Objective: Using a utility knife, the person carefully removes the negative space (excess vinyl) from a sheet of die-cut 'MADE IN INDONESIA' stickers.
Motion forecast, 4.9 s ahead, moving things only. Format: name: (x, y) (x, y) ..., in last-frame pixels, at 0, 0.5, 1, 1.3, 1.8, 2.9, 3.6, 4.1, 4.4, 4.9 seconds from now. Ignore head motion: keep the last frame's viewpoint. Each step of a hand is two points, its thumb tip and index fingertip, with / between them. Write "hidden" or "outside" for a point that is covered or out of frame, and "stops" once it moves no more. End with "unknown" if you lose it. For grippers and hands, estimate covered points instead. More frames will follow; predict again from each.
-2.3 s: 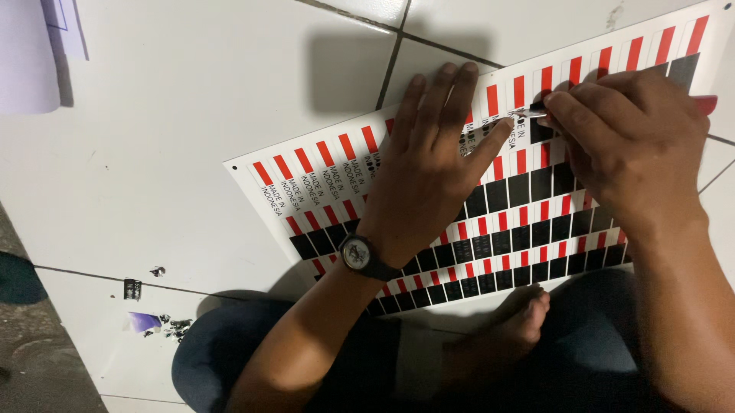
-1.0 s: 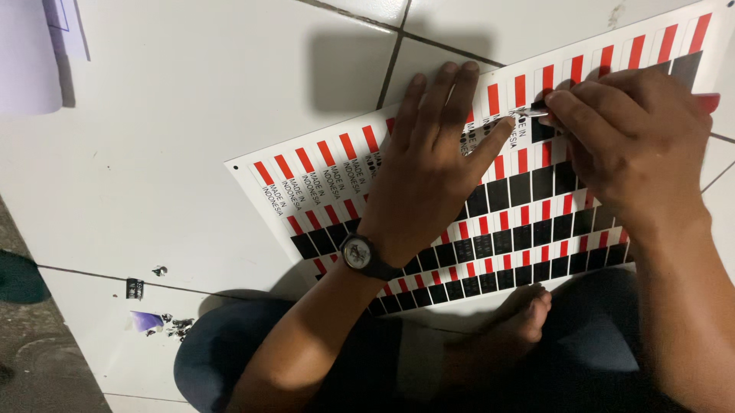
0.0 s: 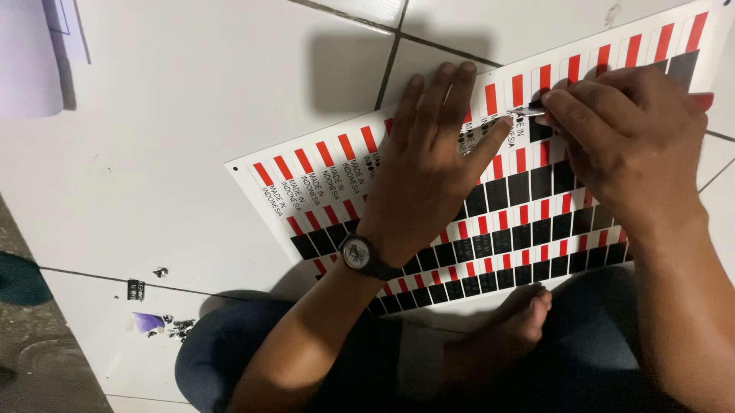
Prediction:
red utility knife: (613, 107) (612, 107) (614, 109) (615, 118) (612, 116) (614, 117) (588, 154) (595, 165) (597, 169) (568, 166)
left hand: (473, 132)/(505, 111) (475, 134)/(507, 110) (466, 122)/(500, 101) (465, 123)/(501, 103) (466, 124)/(501, 105) (466, 127)/(503, 106) (474, 129)/(487, 92) (465, 131)/(482, 89) stops
right hand: (550, 106)/(549, 93) (551, 102)/(550, 93) (564, 98)/(567, 83) (567, 111)/(558, 96) (556, 113)/(553, 95) (564, 110)/(556, 97) (535, 161)/(522, 117) (540, 155)/(520, 118) (553, 154)/(524, 113) (522, 162)/(493, 129)

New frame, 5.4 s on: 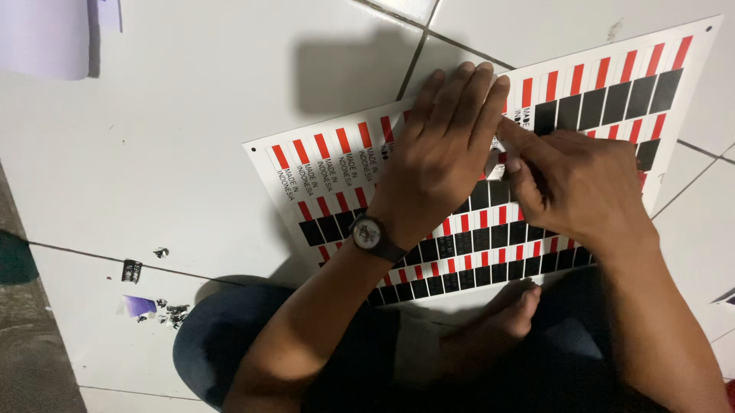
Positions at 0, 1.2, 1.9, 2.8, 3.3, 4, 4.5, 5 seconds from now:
red, white and black sticker sheet: (485, 192) (475, 210) (475, 223) (510, 201) (516, 186) (478, 191) stops
red utility knife: (565, 168) (585, 196) (505, 332) (491, 276) (504, 280) (493, 274) (493, 275) (500, 271)
left hand: (484, 114)/(500, 80) (427, 116)/(497, 102) (332, 250)/(314, 242) (362, 308)/(356, 272) (424, 295)/(432, 276) (441, 306)/(444, 288) (446, 307)/(443, 283) (440, 303)/(438, 285)
right hand: (517, 155)/(496, 127) (573, 184)/(545, 139) (505, 332)/(520, 290) (475, 274)/(479, 264) (479, 283)/(513, 257) (472, 277)/(494, 255) (465, 278)/(496, 251) (479, 268)/(504, 247)

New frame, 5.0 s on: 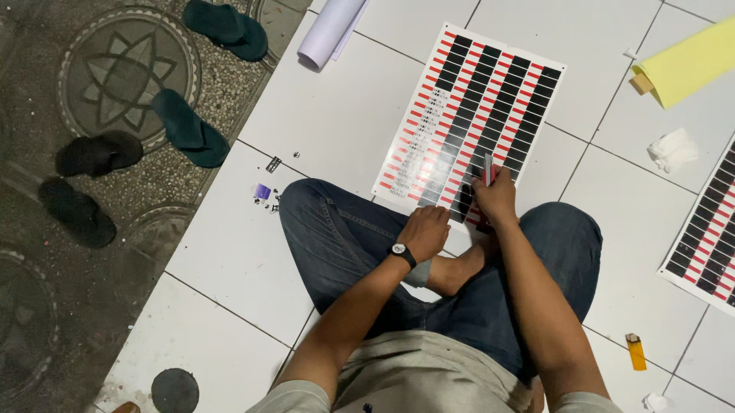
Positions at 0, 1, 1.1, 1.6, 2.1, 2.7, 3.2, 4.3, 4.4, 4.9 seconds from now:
red utility knife: (487, 188) (576, 159) (572, 159) (572, 159) (571, 160) (572, 159) (562, 160) stops
left hand: (450, 226)/(449, 216) (454, 223)/(440, 228) (454, 224)/(440, 228) (453, 224)/(440, 231) (454, 223)/(439, 232) stops
right hand: (473, 179)/(488, 174) (569, 156)/(575, 156) (566, 158)/(572, 158) (571, 158)/(577, 159) (568, 160)/(574, 161) (569, 158)/(572, 160) (562, 160)/(558, 158) (555, 159)/(557, 159) stops

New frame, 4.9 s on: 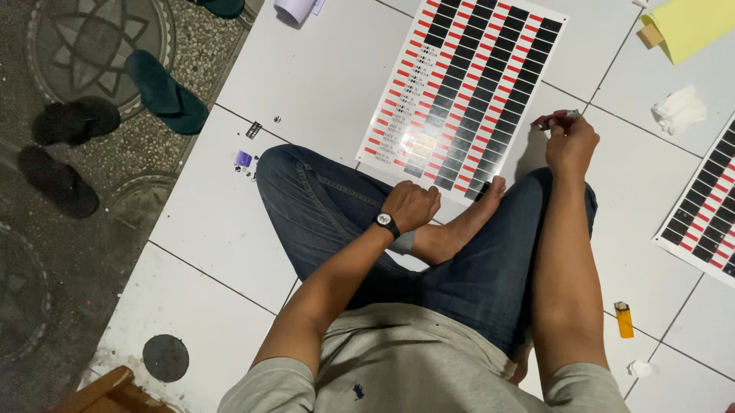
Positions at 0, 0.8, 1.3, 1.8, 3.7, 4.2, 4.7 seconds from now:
red utility knife: (556, 119) (553, 119) (557, 119) (552, 119) (558, 127) (547, 86) (506, 61)
right hand: (549, 121)/(550, 118) (552, 121)/(551, 119) (554, 121)/(553, 117) (543, 122)/(544, 119) (559, 126)/(556, 123) (550, 73)/(559, 63) (499, 37)/(502, 36)

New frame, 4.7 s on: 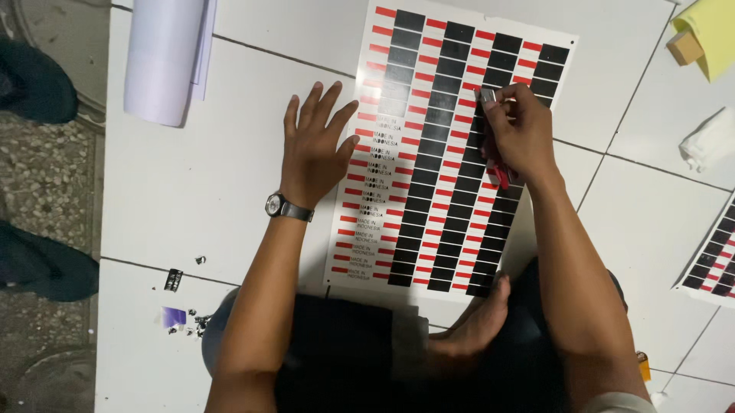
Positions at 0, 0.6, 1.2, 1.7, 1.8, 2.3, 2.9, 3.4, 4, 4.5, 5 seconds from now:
left hand: (354, 133)/(355, 105) (355, 137)/(355, 106) (356, 136)/(356, 105) (356, 137)/(356, 104) (356, 136)/(356, 105) (360, 132)/(365, 108) (442, 115)/(459, 90) (440, 114)/(463, 94) (446, 111)/(466, 95) (444, 115)/(465, 94) (435, 114)/(460, 97)
right hand: (481, 105)/(484, 101) (484, 103)/(488, 101) (465, 130)/(474, 90) (492, 104)/(494, 94) (483, 104)/(485, 95) (494, 106)/(495, 107) (490, 107)/(494, 112) (490, 110)/(494, 114) (488, 112)/(495, 116) (488, 115)/(496, 120) (492, 116)/(496, 122)

